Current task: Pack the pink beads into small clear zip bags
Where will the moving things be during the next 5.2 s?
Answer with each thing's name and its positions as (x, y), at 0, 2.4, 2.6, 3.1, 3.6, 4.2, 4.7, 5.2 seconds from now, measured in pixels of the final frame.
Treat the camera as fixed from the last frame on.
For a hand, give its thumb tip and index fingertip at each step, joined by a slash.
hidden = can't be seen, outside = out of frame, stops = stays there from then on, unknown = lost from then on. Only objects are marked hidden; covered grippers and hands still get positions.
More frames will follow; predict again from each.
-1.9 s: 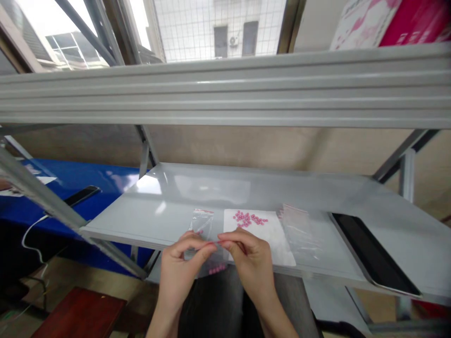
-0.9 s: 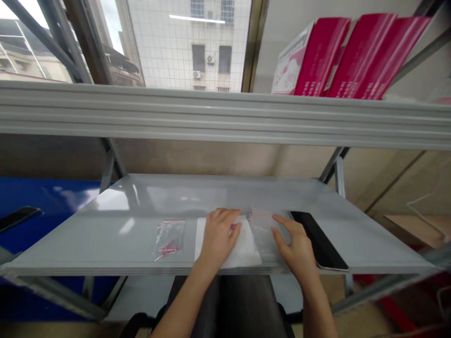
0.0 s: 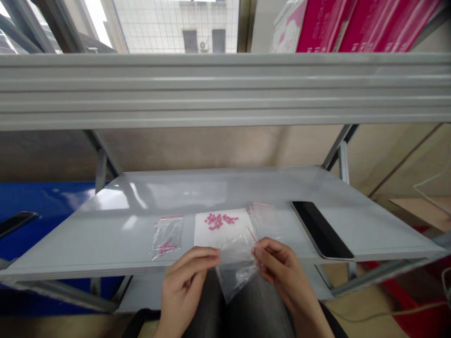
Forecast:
small clear zip bag: (236, 266) (216, 300) (222, 307) (218, 293) (214, 285) (229, 286) (225, 284) (225, 283)
right hand: (255, 246)/(256, 258) (225, 304)/(242, 326) (224, 308)/(241, 326) (231, 275)/(243, 302) (232, 261)/(223, 258) (241, 216)/(237, 218) (231, 259)/(223, 259) (237, 219)/(234, 219)

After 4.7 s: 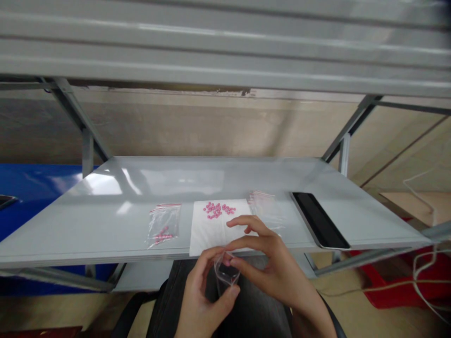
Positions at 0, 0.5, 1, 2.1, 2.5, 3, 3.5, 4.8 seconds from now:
small clear zip bag: (226, 275) (227, 274) (224, 273) (222, 272) (225, 286) (223, 279) (222, 305) (217, 276)
left hand: (234, 281)/(225, 253) (230, 284)/(225, 254) (232, 277)/(221, 250) (229, 282)/(218, 251) (231, 302)/(219, 262) (229, 289)/(219, 256) (233, 313)/(218, 274) (223, 284)/(212, 253)
right hand: (234, 252)/(227, 252) (238, 209)/(234, 209) (232, 247)/(225, 250) (231, 246)/(225, 247) (236, 207)/(231, 208) (229, 235)/(227, 234) (237, 211)/(235, 213) (223, 224)/(222, 225)

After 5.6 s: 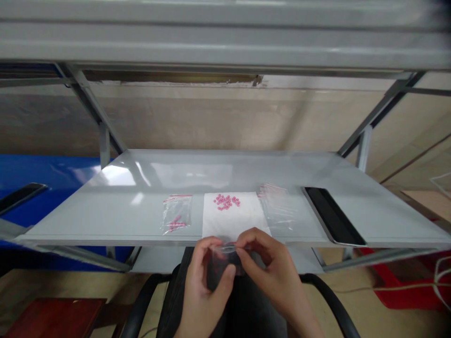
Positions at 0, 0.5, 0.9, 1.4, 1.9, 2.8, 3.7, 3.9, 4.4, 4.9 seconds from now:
small clear zip bag: (225, 261) (232, 265) (231, 270) (228, 265) (195, 259) (177, 214) stops
small clear zip bag: hidden hidden hidden hidden hidden (277, 213) (249, 251) (236, 248) (228, 251) (227, 264)
left hand: (229, 262)/(220, 245) (223, 262)/(225, 275) (230, 268)/(230, 283) (219, 263)/(220, 278) (179, 241)/(181, 252) (262, 209)/(266, 195) (217, 255)/(233, 258) (213, 248)/(213, 233) (209, 247)/(202, 226) (209, 266)/(206, 277)
right hand: (240, 250)/(237, 251) (246, 266)/(235, 254) (243, 269)/(234, 265) (236, 261)/(233, 246) (200, 238)/(203, 235) (290, 212)/(284, 202) (264, 234)/(262, 248) (251, 239)/(252, 252) (247, 243)/(248, 248) (234, 274)/(246, 278)

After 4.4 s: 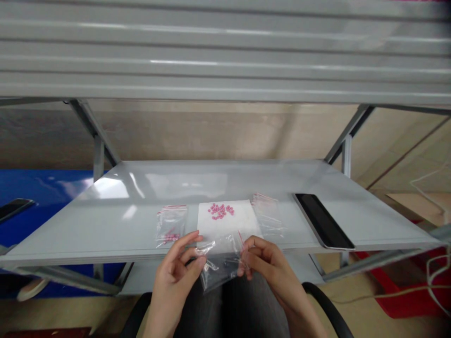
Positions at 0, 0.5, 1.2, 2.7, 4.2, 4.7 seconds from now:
small clear zip bag: (222, 260) (221, 273) (227, 292) (215, 266) (206, 257) (206, 258)
left hand: (203, 256)/(196, 236) (202, 276)/(199, 287) (229, 290)/(229, 314) (225, 263)/(213, 247) (214, 253)/(203, 243) (214, 254)/(202, 242)
right hand: (240, 251)/(242, 256) (228, 283)/(240, 288) (223, 303)/(232, 308) (231, 213)/(228, 214) (221, 220)/(214, 222) (210, 237)/(206, 240)

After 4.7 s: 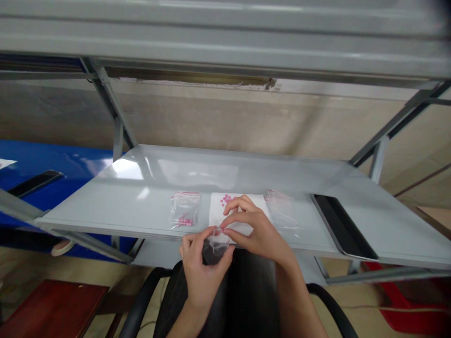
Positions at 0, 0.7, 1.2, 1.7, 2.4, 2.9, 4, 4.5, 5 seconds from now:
small clear zip bag: (217, 246) (216, 245) (216, 245) (221, 267) (219, 256) (225, 288) (220, 256) (214, 255) (231, 258)
left hand: (226, 243)/(215, 230) (225, 243)/(215, 230) (225, 243)/(214, 230) (237, 273)/(217, 247) (232, 255)/(217, 236) (249, 309)/(221, 262) (233, 256)/(218, 238) (227, 252)/(213, 237) (219, 251)/(221, 247)
right hand: (225, 227)/(221, 229) (225, 203)/(222, 206) (229, 221)/(225, 223) (225, 200)/(221, 205) (226, 246)/(221, 244) (238, 211)/(232, 211) (227, 228)/(229, 228) (230, 257)/(227, 259) (239, 242)/(241, 247)

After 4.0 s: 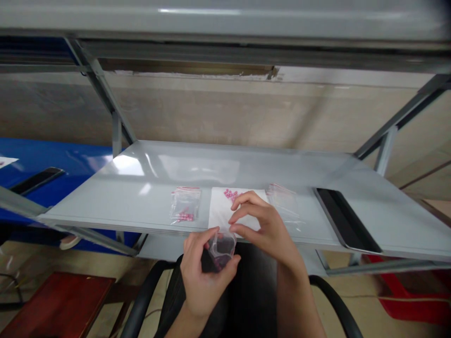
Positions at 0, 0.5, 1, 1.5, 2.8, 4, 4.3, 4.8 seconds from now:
small clear zip bag: (221, 250) (215, 250) (232, 252) (238, 261) (231, 257) (190, 216) (187, 196) (185, 196)
left hand: (233, 250)/(219, 232) (228, 246)/(213, 232) (220, 246)/(221, 241) (227, 256)/(231, 263) (220, 253)/(222, 262) (170, 194)/(184, 202) (177, 178)/(176, 174) (280, 207)/(289, 200)
right hand: (227, 223)/(229, 223) (230, 251)/(227, 254) (240, 237)/(242, 242) (241, 259)/(235, 247) (241, 244)/(248, 243) (216, 200)/(209, 191) (282, 216)/(275, 212) (300, 217)/(295, 205)

